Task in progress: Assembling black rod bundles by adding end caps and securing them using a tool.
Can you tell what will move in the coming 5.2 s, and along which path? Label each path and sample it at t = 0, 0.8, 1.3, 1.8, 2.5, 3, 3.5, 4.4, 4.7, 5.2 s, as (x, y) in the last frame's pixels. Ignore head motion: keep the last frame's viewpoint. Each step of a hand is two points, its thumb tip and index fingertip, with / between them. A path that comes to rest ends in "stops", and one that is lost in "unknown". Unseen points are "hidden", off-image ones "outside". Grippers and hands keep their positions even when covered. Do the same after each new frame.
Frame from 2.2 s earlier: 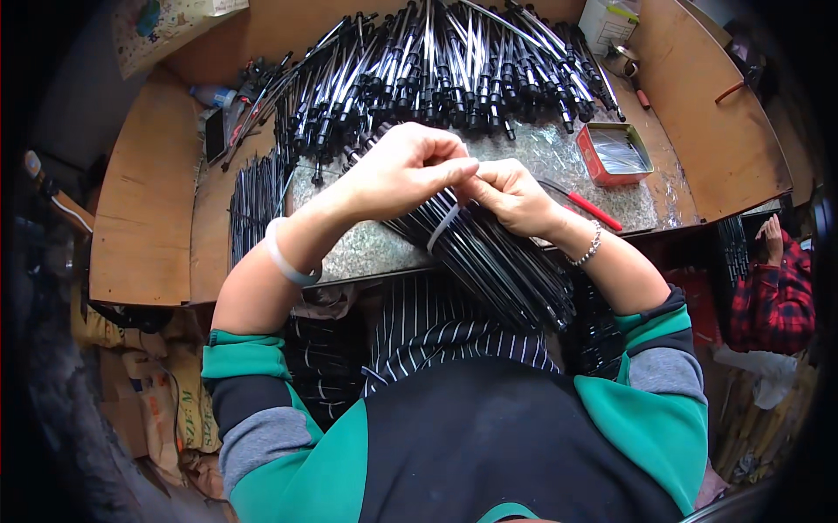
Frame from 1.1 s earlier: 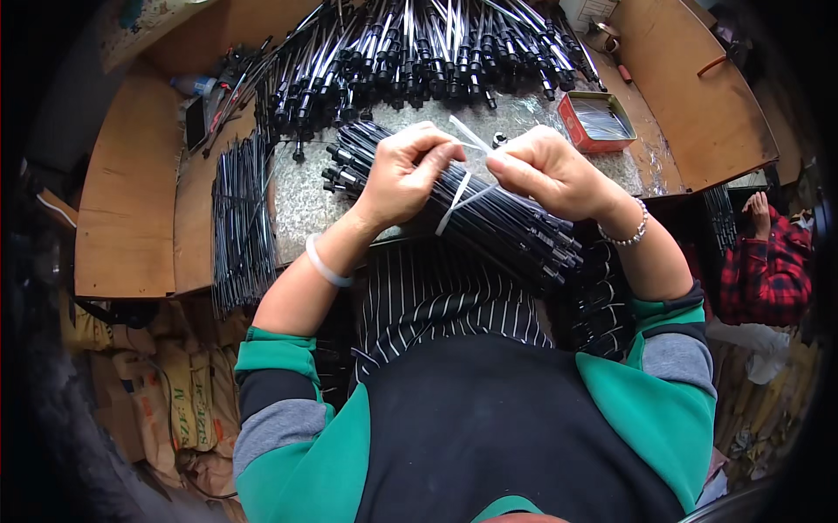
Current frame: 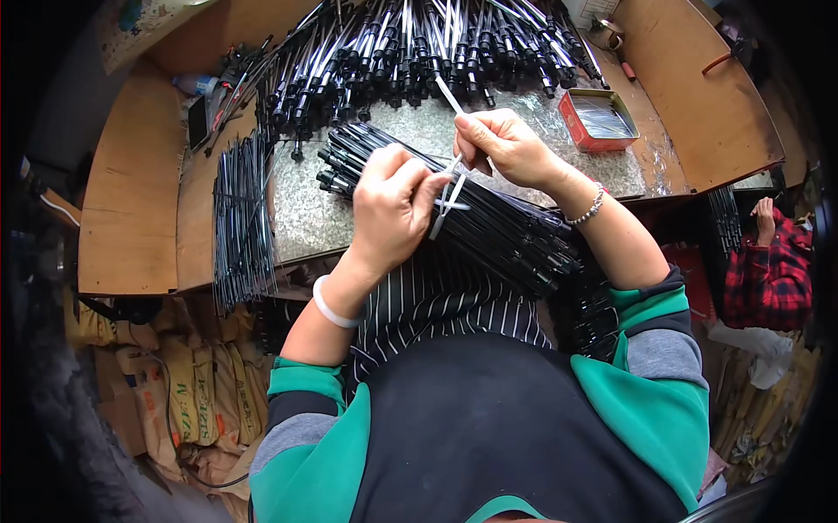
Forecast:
thick bundle of black umbrella frames: (452, 207) (448, 211) (448, 219) (449, 212) (448, 214) (448, 213) (449, 216) (408, 231) (356, 333) (312, 369)
white tie strap: (453, 183) (463, 185) (435, 206) (452, 197) (452, 193) (450, 194) (449, 195) (456, 256) (400, 337) (300, 373)
left hand: (444, 177)/(421, 186) (444, 183)/(436, 205) (391, 126)/(410, 137) (472, 268)/(474, 262) (444, 198)/(445, 183) (440, 194)/(440, 190) (440, 195)/(437, 191) (470, 278)/(466, 241) (402, 345)/(440, 309) (297, 374)/(304, 362)
right hand: (458, 121)/(470, 160) (480, 111)/(500, 155) (449, 222)/(448, 196) (448, 175)/(440, 188) (456, 190)/(463, 182) (457, 188)/(454, 179) (456, 185)/(461, 177) (491, 284)/(458, 210) (436, 348)/(364, 309) (327, 373)/(294, 352)

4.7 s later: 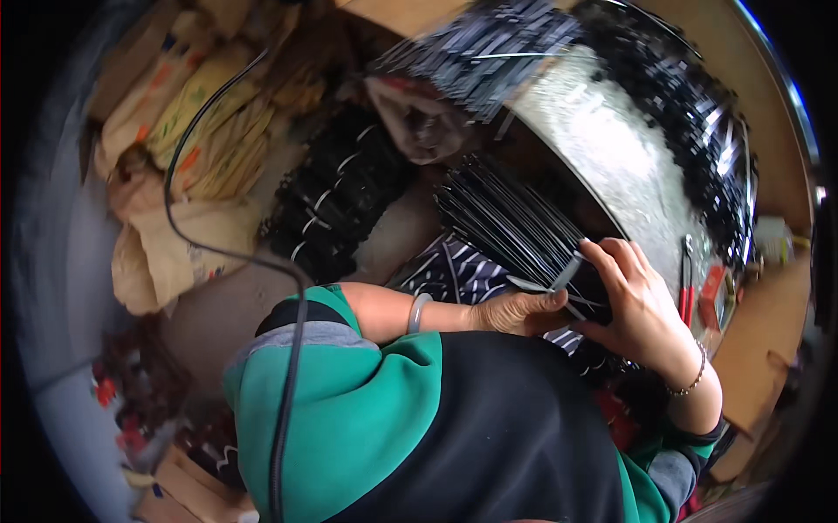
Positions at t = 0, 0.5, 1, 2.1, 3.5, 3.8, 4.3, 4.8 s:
thick bundle of black umbrella frames: (524, 235) (357, 200) (363, 159) hidden hidden hidden hidden hidden
white tie strap: (560, 281) (341, 192) (363, 158) hidden hidden hidden hidden hidden
small bunch of thin black ribs: hidden hidden hidden (470, 34) outside (658, 37) (668, 202) (668, 202)
single thin black rib: hidden hidden hidden (626, 105) hidden (723, 266) (737, 305) (683, 251)
left hand: (561, 289)/(588, 292) (340, 190)/(354, 187) (382, 201)/(366, 190) outside outside (625, 34)/(621, 37) (591, 142)/(584, 119) (586, 242)/(589, 258)
right hand: (583, 319)/(590, 239) (408, 225)/(399, 174) (490, 216)/(487, 198) (641, 167)/(645, 171) unknown

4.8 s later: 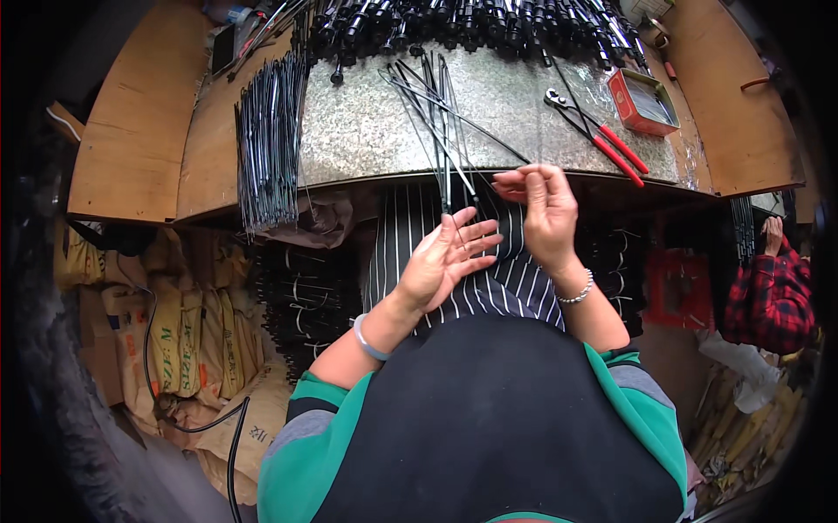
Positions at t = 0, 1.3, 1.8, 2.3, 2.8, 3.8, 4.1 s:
small bunch of thin black ribs: (439, 131) (486, 129) (497, 120) (491, 81) (488, 72) (312, 85) (530, 77)
single thin black rib: (540, 118) (514, 127) (534, 122) (547, 111) (534, 109) hidden hidden
left hand: (444, 214)/(475, 213) (502, 276)/(499, 291) (520, 284)/(516, 283) (487, 50)/outside (471, 32)/outside (248, 13)/outside (519, 45)/outside
right hand: (532, 174)/(520, 172) (514, 197)/(492, 189) (532, 193)/(507, 183) (543, 225)/(529, 196) (541, 210)/(522, 189) (634, 147)/(617, 154) (552, 172)/(527, 164)

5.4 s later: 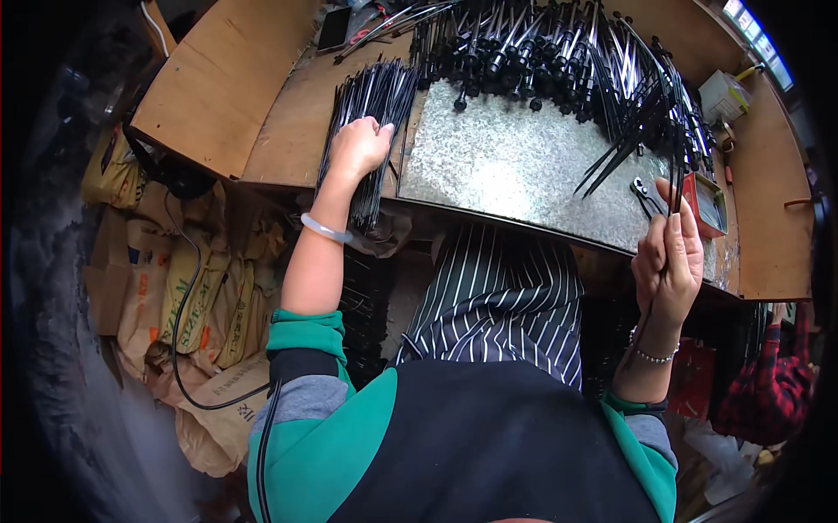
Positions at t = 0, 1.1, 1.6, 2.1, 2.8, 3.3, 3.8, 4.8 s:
small bunch of thin black ribs: (670, 131) (643, 120) (679, 127) (675, 120) (657, 143) (675, 156) (607, 207) (614, 211)
left hand: (389, 128)/(371, 136) (409, 114)/(402, 109) (403, 108)/(398, 105) (405, 99)/(398, 96) (623, 159)/(616, 139) (591, 84)/(595, 93) (626, 182)/(629, 182) (612, 232)/(638, 232)
right hand: (676, 217)/(661, 181) (659, 200)/(638, 174) (683, 187)/(665, 163) (677, 186)/(659, 163) (655, 200)/(636, 181) (685, 224)/(662, 200) (582, 284)/(584, 276) (599, 217)/(596, 198)

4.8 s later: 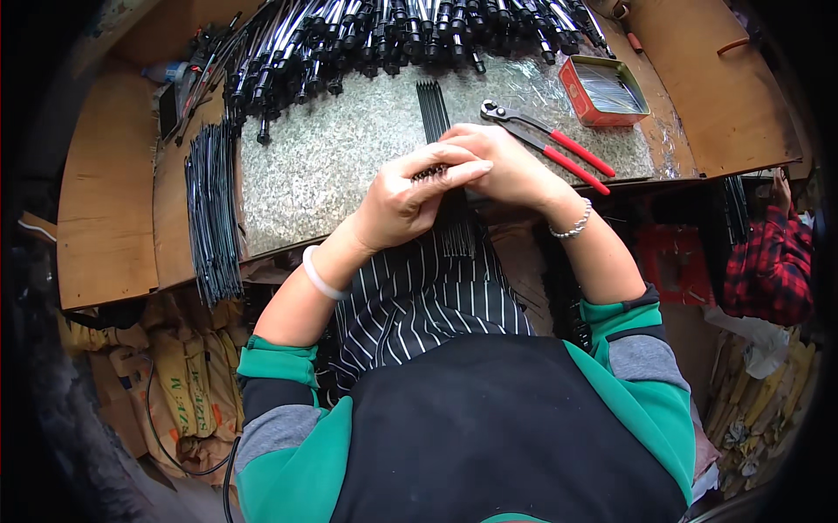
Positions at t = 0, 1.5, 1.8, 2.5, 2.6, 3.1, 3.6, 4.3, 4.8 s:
thin silver wire: hidden hidden hidden (480, 190) (481, 190) (471, 195) (469, 195) (459, 198) (451, 202)
thin silver wire: hidden hidden hidden (485, 202) (486, 202) (476, 202) (473, 202) (465, 201) (455, 212)
left hand: (456, 191)/(485, 178) (477, 191)/(500, 185) (474, 188)/(499, 187) (472, 189)/(497, 186) (473, 189)/(497, 186) (466, 193)/(496, 185) (471, 196)/(494, 182) stops

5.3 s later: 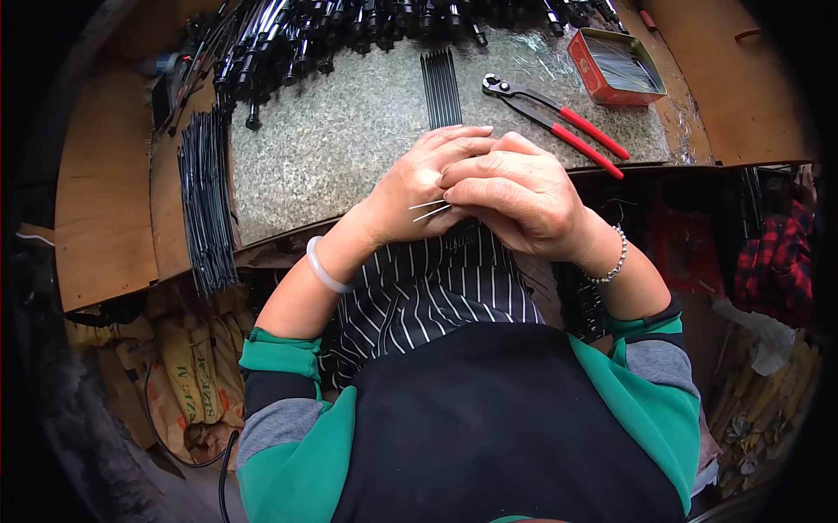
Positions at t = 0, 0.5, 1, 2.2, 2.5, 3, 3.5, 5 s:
small bunch of thin black ribs: (449, 150) (449, 152) (450, 155) (422, 275) (396, 275) (391, 268) (390, 268) (343, 305)
thin silver wire: (429, 204) (444, 194) (436, 196) (430, 389) (347, 385) (334, 379) (328, 377) hidden
thin silver wire: (433, 213) (451, 202) (441, 207) (496, 161) (482, 167) (473, 166) hidden hidden
left hand: (477, 192)/(498, 166) (452, 187)/(474, 174) (461, 192)/(474, 180) (450, 335)/(452, 263) (411, 345)/(430, 291) (404, 337)/(417, 274) (399, 337)/(411, 276) (429, 346)/(439, 281)
right hand: (465, 209)/(453, 194) (476, 200)/(474, 186) (464, 201)/(461, 187) (518, 172)/(515, 161) (507, 185)/(498, 170) (497, 182)/(490, 167) unknown

